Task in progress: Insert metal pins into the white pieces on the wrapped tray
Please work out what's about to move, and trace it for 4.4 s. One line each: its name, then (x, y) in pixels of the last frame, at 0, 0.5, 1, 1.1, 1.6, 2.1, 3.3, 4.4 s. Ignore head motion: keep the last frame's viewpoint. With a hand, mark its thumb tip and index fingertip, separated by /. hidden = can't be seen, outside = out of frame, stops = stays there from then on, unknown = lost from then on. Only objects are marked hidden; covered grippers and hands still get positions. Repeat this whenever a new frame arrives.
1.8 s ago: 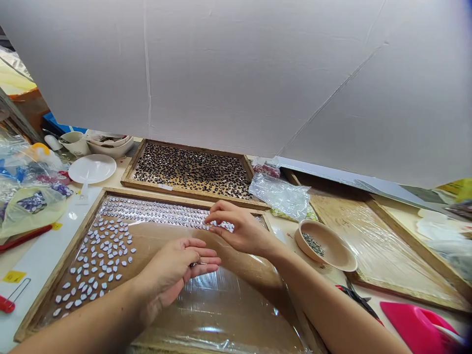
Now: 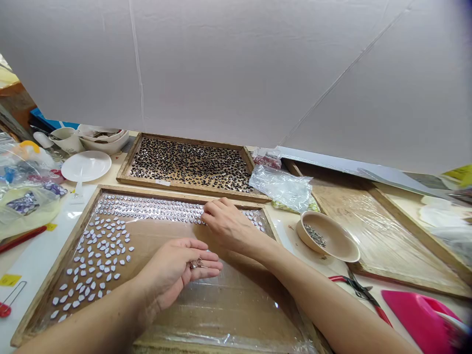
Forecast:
left hand: (208, 252)/(208, 247) (192, 230)/(207, 237) (190, 228)/(206, 236) (191, 228)/(205, 236) (205, 244)/(215, 249) (208, 261)/(206, 248) (195, 237)/(204, 242) (205, 257)/(207, 244)
right hand: (210, 222)/(208, 227) (215, 233)/(207, 236) (204, 253)/(197, 254) (205, 250)/(198, 254) (208, 240)/(203, 246) (219, 209)/(217, 213) (210, 212)/(205, 214) (217, 211)/(211, 214)

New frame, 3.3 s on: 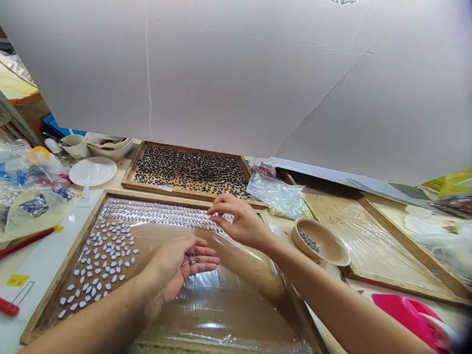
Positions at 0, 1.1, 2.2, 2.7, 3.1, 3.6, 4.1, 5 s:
left hand: (198, 239)/(207, 244) (208, 257)/(209, 246) (209, 241)/(212, 239) (207, 241)/(212, 237) (204, 239)/(211, 236) (204, 238)/(209, 236) (205, 240)/(212, 239) (206, 256)/(208, 244)
right hand: (212, 216)/(207, 218) (217, 216)/(212, 218) (215, 227)/(209, 228) (207, 243)/(203, 249) (204, 242)/(203, 247) (207, 250)/(201, 249) (209, 239)/(206, 245) (210, 217)/(209, 220)

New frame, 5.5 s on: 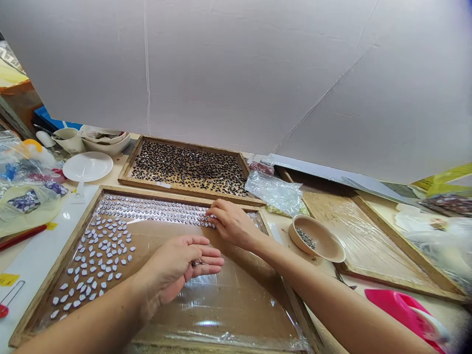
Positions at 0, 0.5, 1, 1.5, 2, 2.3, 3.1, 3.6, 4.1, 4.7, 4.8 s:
left hand: (209, 253)/(211, 241) (216, 251)/(222, 248) (207, 249)/(210, 243) (201, 242)/(207, 242) (202, 242)/(207, 238) (201, 237)/(212, 236) (202, 239)/(213, 241) (207, 250)/(211, 246) (205, 250)/(209, 245) (210, 249)/(213, 244) (215, 251)/(222, 249)
right hand: (211, 216)/(208, 217) (210, 250)/(205, 254) (217, 222)/(214, 225) (211, 222)/(209, 225) (211, 222)/(208, 225) (209, 238)/(203, 240) (218, 234)/(213, 237) (215, 206)/(214, 210) (211, 206)/(212, 210) (213, 229)/(208, 231) (210, 244)/(208, 249)

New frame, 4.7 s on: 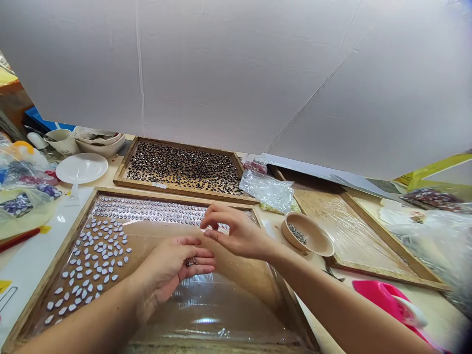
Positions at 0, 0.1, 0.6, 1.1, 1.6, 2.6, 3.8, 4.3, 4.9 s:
left hand: (205, 248)/(209, 243) (210, 250)/(217, 248) (209, 251)/(212, 246) (201, 263)/(203, 245) (201, 259)/(203, 245) (188, 229)/(201, 238) (207, 263)/(204, 241) (204, 258)/(205, 243) (205, 250)/(206, 239)
right hand: (208, 228)/(203, 231) (205, 243)/(203, 248) (209, 233)/(209, 238) (210, 210)/(209, 214) (207, 210)/(207, 215) (209, 214)/(202, 216) (213, 217)/(209, 219) (209, 216)/(204, 219) (213, 223)/(207, 224)

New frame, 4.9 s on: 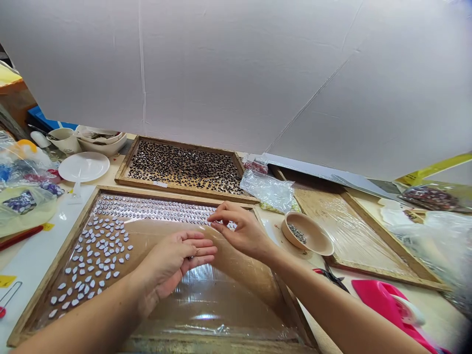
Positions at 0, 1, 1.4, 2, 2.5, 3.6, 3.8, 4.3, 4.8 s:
bunch of small metal pins: (190, 258) hidden hidden (190, 254) (182, 251) hidden hidden hidden hidden
left hand: (205, 247)/(207, 237) (204, 255)/(205, 241) (204, 254)/(205, 240) (191, 231)/(204, 237) (184, 222)/(202, 234) (208, 254)/(213, 256) (217, 263)/(213, 264) (207, 247)/(204, 248) (204, 240)/(203, 243)
right hand: (214, 222)/(207, 222) (211, 219)/(210, 224) (210, 218)/(209, 223) (215, 225)/(206, 222) (195, 253)/(183, 249) (211, 255)/(210, 255) (209, 257)/(210, 257) (208, 243)/(208, 247) (220, 225)/(220, 229)

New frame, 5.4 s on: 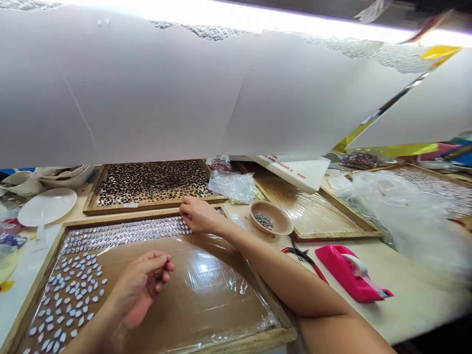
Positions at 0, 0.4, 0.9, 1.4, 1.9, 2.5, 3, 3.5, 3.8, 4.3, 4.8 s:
right hand: (184, 214)/(185, 218) (184, 214)/(185, 218) (183, 214)/(185, 218) (183, 212)/(184, 215) (183, 212)/(183, 215) (183, 213)/(183, 215) (182, 213)/(183, 216) (183, 216)/(182, 219) (183, 216)/(183, 219) (183, 215)/(182, 220) (176, 240)/(171, 242)

